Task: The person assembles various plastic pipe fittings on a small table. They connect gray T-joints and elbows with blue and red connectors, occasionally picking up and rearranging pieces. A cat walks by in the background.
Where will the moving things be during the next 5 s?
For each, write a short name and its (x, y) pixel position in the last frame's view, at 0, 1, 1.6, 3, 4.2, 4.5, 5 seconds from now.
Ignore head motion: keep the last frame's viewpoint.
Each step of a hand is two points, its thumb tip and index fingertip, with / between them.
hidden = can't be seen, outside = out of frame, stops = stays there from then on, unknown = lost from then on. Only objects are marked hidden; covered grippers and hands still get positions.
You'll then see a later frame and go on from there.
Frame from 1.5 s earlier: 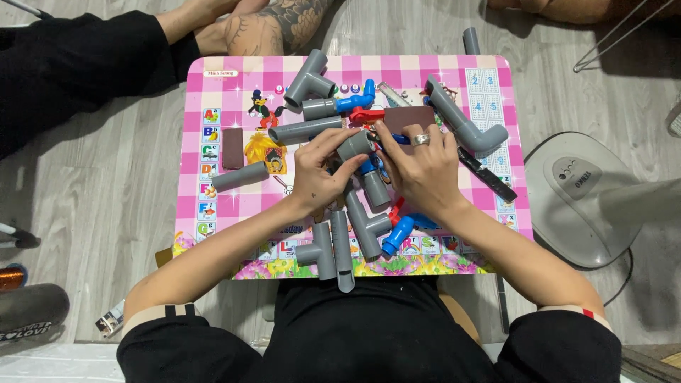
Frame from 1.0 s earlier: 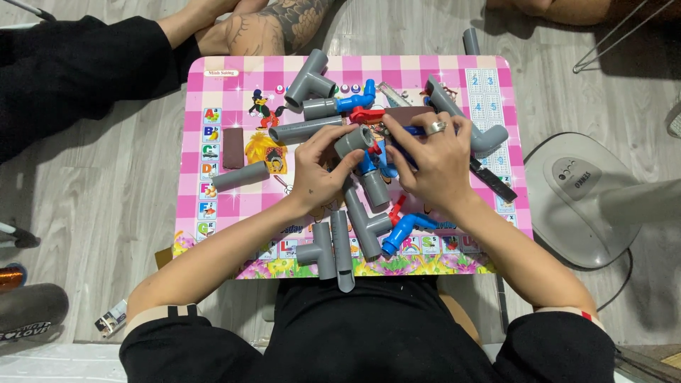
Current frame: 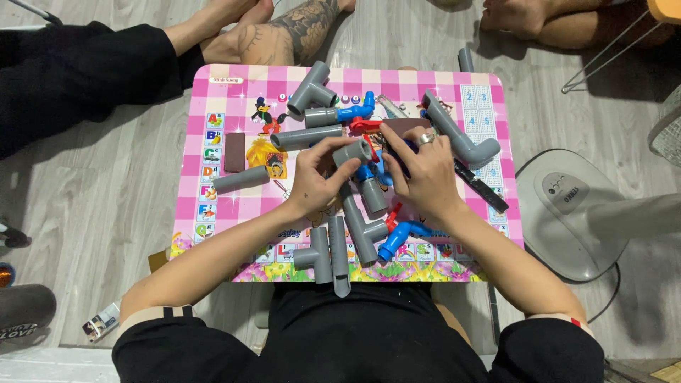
gray PVC pipe fitting: (351, 154) (350, 147) (352, 154) (345, 147) (353, 149) (353, 149) (393, 163)
blue-handled cutting pliers: (397, 153) (389, 155) (392, 150) (399, 154) (396, 152) (402, 153) (421, 149)
left hand: (361, 160)/(359, 140) (357, 153)/(361, 132) (365, 164)/(361, 138) (355, 156)/(353, 127) (361, 158)/(360, 129) (364, 157)/(361, 130) (397, 173)/(426, 167)
right hand: (383, 151)/(379, 122) (379, 157)/(373, 135) (380, 153)/(375, 133) (389, 160)/(396, 153) (389, 158)/(400, 161) (393, 158)/(401, 156) (409, 146)/(415, 150)

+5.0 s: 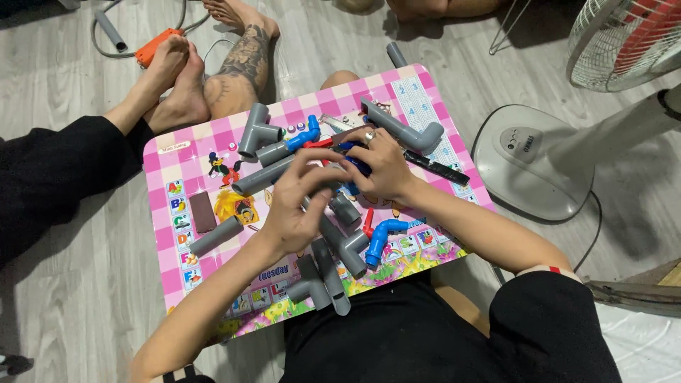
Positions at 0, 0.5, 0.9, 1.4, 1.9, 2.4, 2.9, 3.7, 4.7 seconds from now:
gray PVC pipe fitting: (319, 183) hidden hidden hidden hidden hidden (271, 187) (280, 173) (286, 175)
blue-handled cutting pliers: (352, 156) (345, 153) (341, 167) (336, 161) (339, 161) (335, 170) (331, 148) (316, 164) (315, 168)
left hand: (325, 190)/(350, 176) (397, 326)/(388, 309) (374, 344)/(374, 343) (372, 334)/(386, 336) (398, 354)/(451, 341) (285, 258)/(279, 213) (285, 191)/(266, 169) (301, 178)/(280, 159) (303, 179)/(286, 161)
right hand: (340, 158)/(349, 159) (338, 163)/(338, 159) (336, 176)/(339, 173) (333, 172)/(337, 171) (333, 170)/(336, 167) (331, 176)/(339, 172) (321, 150)/(330, 151) (312, 170)/(314, 153) (311, 171)/(306, 147)

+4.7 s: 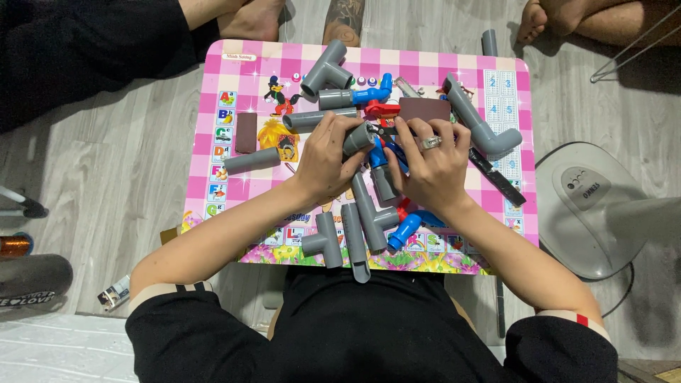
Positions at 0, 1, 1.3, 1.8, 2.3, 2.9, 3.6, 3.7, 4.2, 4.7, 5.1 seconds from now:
blue-handled cutting pliers: (395, 143) (412, 138) (404, 140) (403, 136) (401, 138) (406, 139) (409, 138) (405, 138) (404, 136) (398, 134) (396, 134)
right hand: (389, 145)/(395, 118) (399, 134)/(405, 110) (388, 142)/(392, 114) (392, 142)/(390, 117) (386, 141)/(387, 118) (391, 141)/(391, 119) (395, 139)/(397, 117) (395, 143)/(393, 120) (396, 143)/(386, 119) (395, 140)/(381, 124) (395, 137)/(380, 122)

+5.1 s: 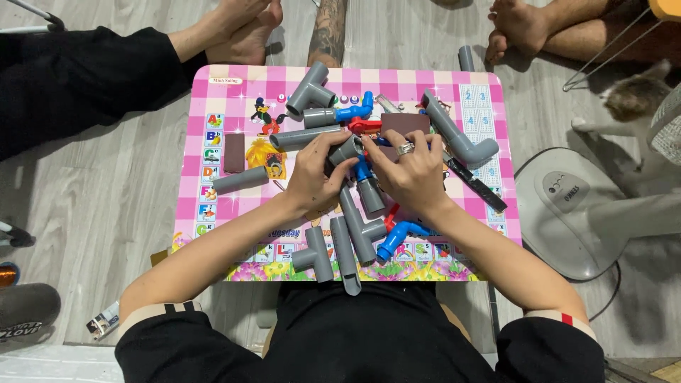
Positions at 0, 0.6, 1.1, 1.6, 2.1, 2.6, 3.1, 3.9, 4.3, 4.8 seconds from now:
blue-handled cutting pliers: (379, 146) (386, 144) (385, 143) (384, 147) (395, 149) (389, 145) (387, 149) (388, 144) (386, 149) (393, 155)

